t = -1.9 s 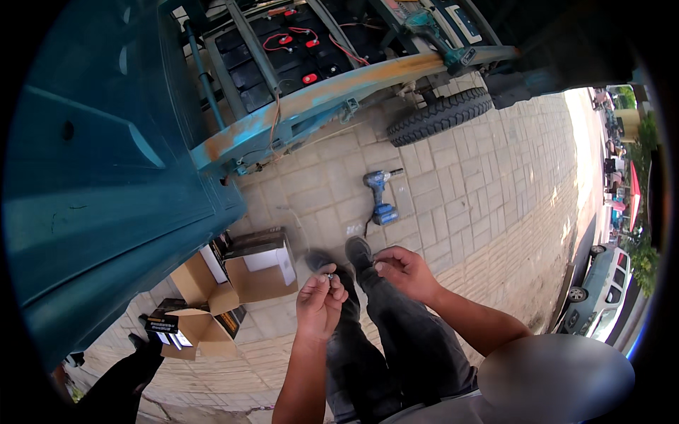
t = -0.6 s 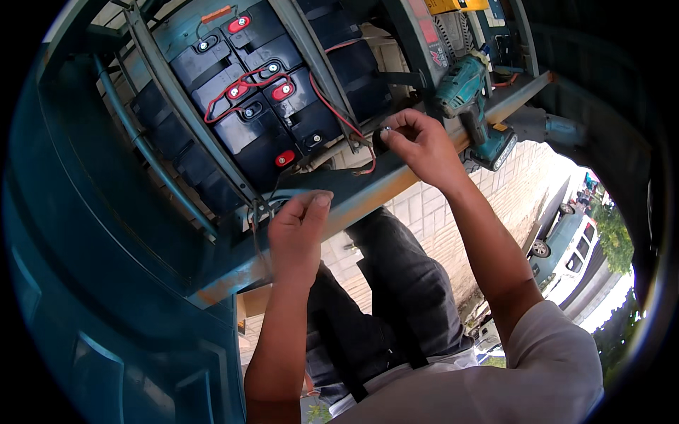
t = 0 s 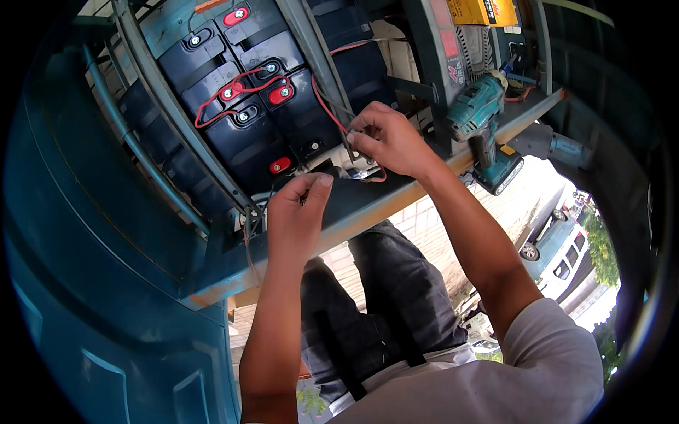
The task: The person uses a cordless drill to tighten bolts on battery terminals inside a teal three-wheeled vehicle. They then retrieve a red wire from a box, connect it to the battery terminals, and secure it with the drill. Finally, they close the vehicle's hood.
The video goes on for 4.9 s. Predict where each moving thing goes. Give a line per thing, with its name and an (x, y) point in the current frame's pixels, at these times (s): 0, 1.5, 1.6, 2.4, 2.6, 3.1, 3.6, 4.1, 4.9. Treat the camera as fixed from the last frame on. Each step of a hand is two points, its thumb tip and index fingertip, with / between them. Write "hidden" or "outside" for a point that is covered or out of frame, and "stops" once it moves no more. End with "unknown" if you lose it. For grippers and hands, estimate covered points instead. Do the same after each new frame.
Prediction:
long red wire with ring terminal: (332, 114) (307, 85) (308, 85) (309, 79) (304, 70) (300, 72) (338, 55) (301, 76) (349, 61)
left hand: (328, 178)/(330, 181) (307, 105)/(297, 116) (307, 107)/(296, 117) (304, 87)/(309, 102) (296, 72)/(292, 85) (297, 74)/(290, 91) (297, 77)/(291, 94) (297, 104)/(282, 118) (294, 81)/(291, 97)
right hand: (351, 140)/(354, 134) (377, 74)/(371, 69) (380, 75)/(374, 69) (340, 54)/(342, 43) (344, 55)/(345, 48) (336, 61)/(339, 51) (375, 59)/(374, 58) (350, 62)/(360, 60) (386, 84)/(402, 90)

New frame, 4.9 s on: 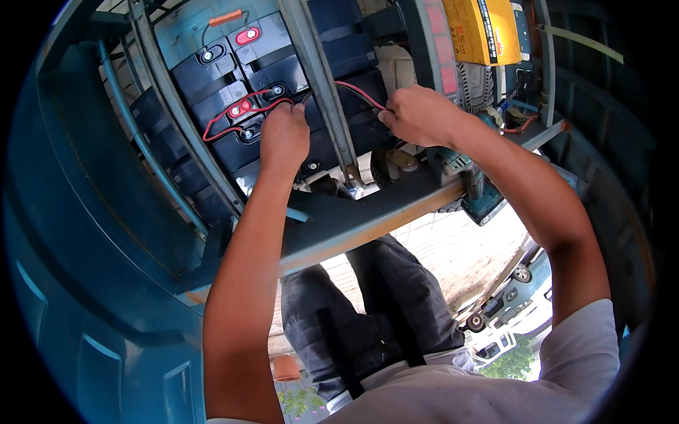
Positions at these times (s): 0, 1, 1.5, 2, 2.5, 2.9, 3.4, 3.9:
long red wire with ring terminal: (352, 89) (312, 103) (307, 97) (341, 81) (352, 82) (367, 93) (427, 121) (339, 232)
black wire with ring terminal: hidden (357, 89) (343, 83) (355, 87) (368, 91) (385, 105) (422, 128) (364, 192)
left hand: (299, 104)/(295, 118) (306, 118)/(309, 118) (301, 106)/(302, 106) (309, 116)/(310, 118) (309, 104)/(310, 101) (312, 118)/(318, 114) (420, 73)/(434, 93) (308, 233)/(317, 234)
right hand: (384, 116)/(400, 121) (372, 95)/(388, 104) (351, 85)/(359, 107) (348, 78)/(363, 96) (385, 90)/(393, 120) (403, 109)/(407, 142) (416, 161)/(424, 181) (357, 231)/(360, 216)

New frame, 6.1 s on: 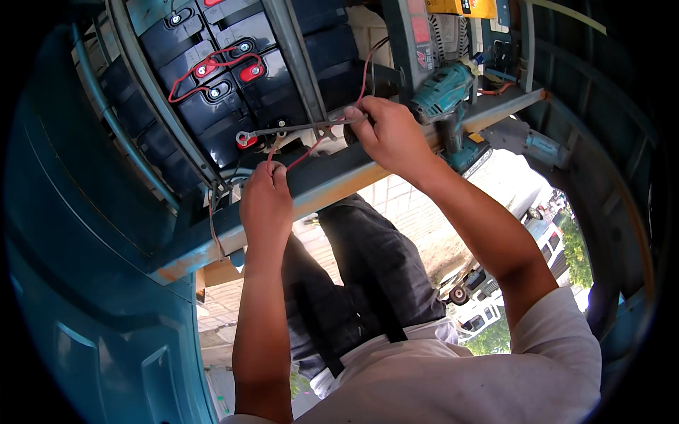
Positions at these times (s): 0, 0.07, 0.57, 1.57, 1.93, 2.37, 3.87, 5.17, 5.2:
long red wire with ring terminal: (306, 156) (309, 155) (307, 152) (311, 159) (341, 132) stops
black wire with ring terminal: (302, 127) (306, 127) (300, 133) (296, 144) (314, 150) (322, 161) (268, 175) (276, 182) (276, 181)
thin black wire: (212, 217) (212, 217) (212, 217) (212, 217) (212, 217) (212, 217) (212, 217) (222, 250) (223, 248)
left hand: (283, 178)/(281, 181) (285, 171)/(282, 176) (282, 163)/(276, 161) (264, 164)/(250, 169) (291, 155)/(302, 150) (301, 172)/(296, 187) (305, 175)/(311, 179) (228, 255)/(236, 257) (224, 256)/(230, 258)
right hand: (349, 112)/(365, 121) (352, 115)/(366, 123) (342, 117)/(350, 118) (342, 123)/(350, 122) (349, 147)/(351, 135) (356, 122)/(343, 98) (295, 175)/(281, 170) (298, 176)/(294, 166) (297, 177)/(294, 167)

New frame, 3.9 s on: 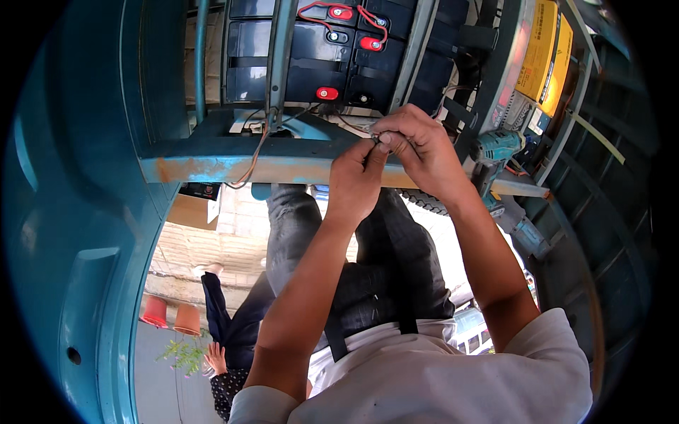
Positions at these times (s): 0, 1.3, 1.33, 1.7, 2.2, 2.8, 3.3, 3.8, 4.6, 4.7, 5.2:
black wire with ring terminal: (353, 126) (348, 139) (347, 138) (340, 140) (348, 139) (342, 139) (349, 140) (348, 141) (412, 130) (407, 127) (395, 134)
small silver bolt: (377, 139) (376, 141) (374, 141) (363, 146) (369, 146) (364, 148) (369, 149) (368, 149) (428, 136) (417, 136) (398, 119)
thin black wire: (246, 178) (237, 181) (237, 181) (249, 195) (261, 194) (252, 171) (238, 165) (238, 161) hidden hidden hidden
thin orange wire: (255, 159) (255, 159) (255, 159) (255, 159) (255, 159) (237, 146) (280, 154) stops
left hand: (383, 145)/(379, 154) (238, 189)/(245, 195) (231, 188)/(236, 193) (216, 202)/(221, 202) (223, 213)/(230, 205) (225, 178)/(224, 175) (252, 229)/(243, 224) (189, 173)/(196, 176) (410, 135)/(397, 129) (405, 132)/(392, 128) (389, 129)/(381, 127)
right hand: (386, 137)/(378, 126) (374, 144)/(375, 134) (372, 144)/(373, 135) (361, 148)/(362, 139) (367, 150)/(368, 141) (365, 153)/(364, 143) (368, 153)/(367, 142) (366, 153)/(366, 144) (428, 145)/(427, 129) (423, 143)/(421, 127) (402, 125)/(400, 114)

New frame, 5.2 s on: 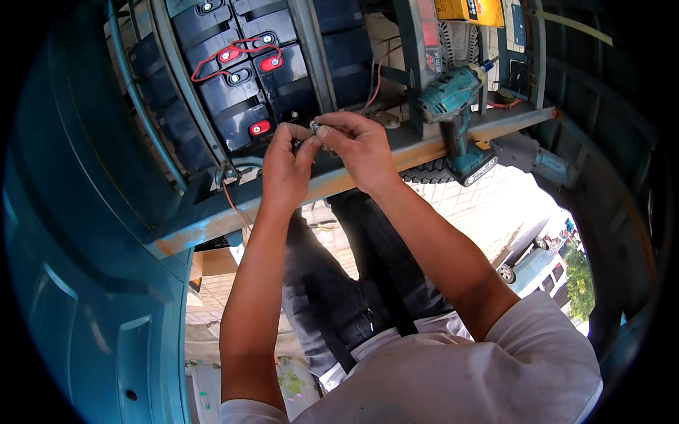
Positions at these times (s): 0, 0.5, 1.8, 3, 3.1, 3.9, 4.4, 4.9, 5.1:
teal cordless drill: (456, 110) (456, 110) (456, 110) (405, 180) (378, 175) (329, 148) (330, 117) (330, 137) (327, 146)
black wire with ring terminal: (323, 140) (310, 141) (316, 139) (316, 124) hidden hidden hidden hidden hidden
small silver bolt: (315, 126) (308, 125) (299, 119) (297, 117) (297, 116) hidden hidden hidden hidden
left hand: (317, 137)/(309, 139) (298, 138)/(296, 135) (300, 120)/(295, 122) (299, 119)/(295, 122) (299, 118)/(295, 121) (301, 121)/(299, 121) (302, 116)/(301, 113) (300, 120)/(302, 113) (299, 122)/(303, 112)
right hand: (320, 130)/(317, 119) (309, 126)/(307, 118) (321, 146)/(313, 127) (404, 221)/(405, 164) (385, 212)/(385, 157) (364, 169)/(341, 119) (362, 149)/(346, 117) (364, 160)/(343, 115) (363, 162)/(340, 115)

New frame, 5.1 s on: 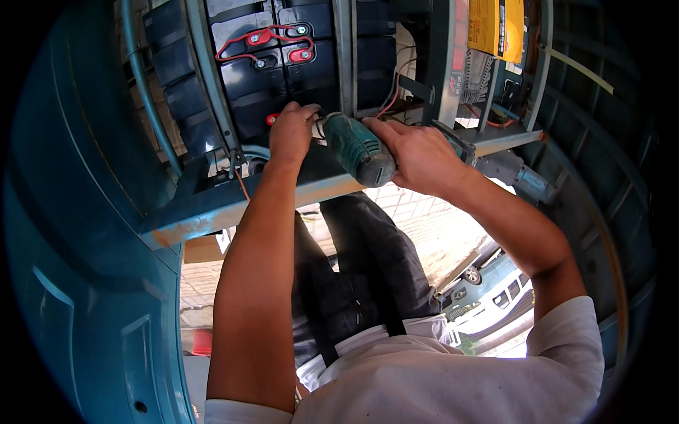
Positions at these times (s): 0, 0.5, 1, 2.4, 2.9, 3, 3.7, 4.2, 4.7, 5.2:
teal cordless drill: (358, 149) (350, 160) (350, 153) (348, 149) (347, 150) (347, 145) (468, 157) (478, 130) (476, 116) (476, 116)
black wire with ring terminal: hidden hidden hidden hidden hidden hidden (340, 134) (340, 135) (316, 127) (320, 132)
left hand: (313, 116)/(318, 107) (311, 118)/(318, 107) (313, 115)/(310, 109) (320, 120)/(322, 121) (320, 119)/(322, 121) (318, 118)/(321, 121) (317, 116)/(309, 125) (331, 134)/(319, 138) (328, 143)/(317, 138) (324, 142)/(314, 139)
right hand: (385, 167)/(371, 121) (380, 164)/(362, 128) (380, 156)/(364, 124) (360, 171)/(350, 118) (356, 167)/(350, 120) (356, 168)/(350, 119) (458, 181)/(461, 129) (469, 159)/(503, 125) (440, 149)/(450, 128) (369, 154)/(371, 147)

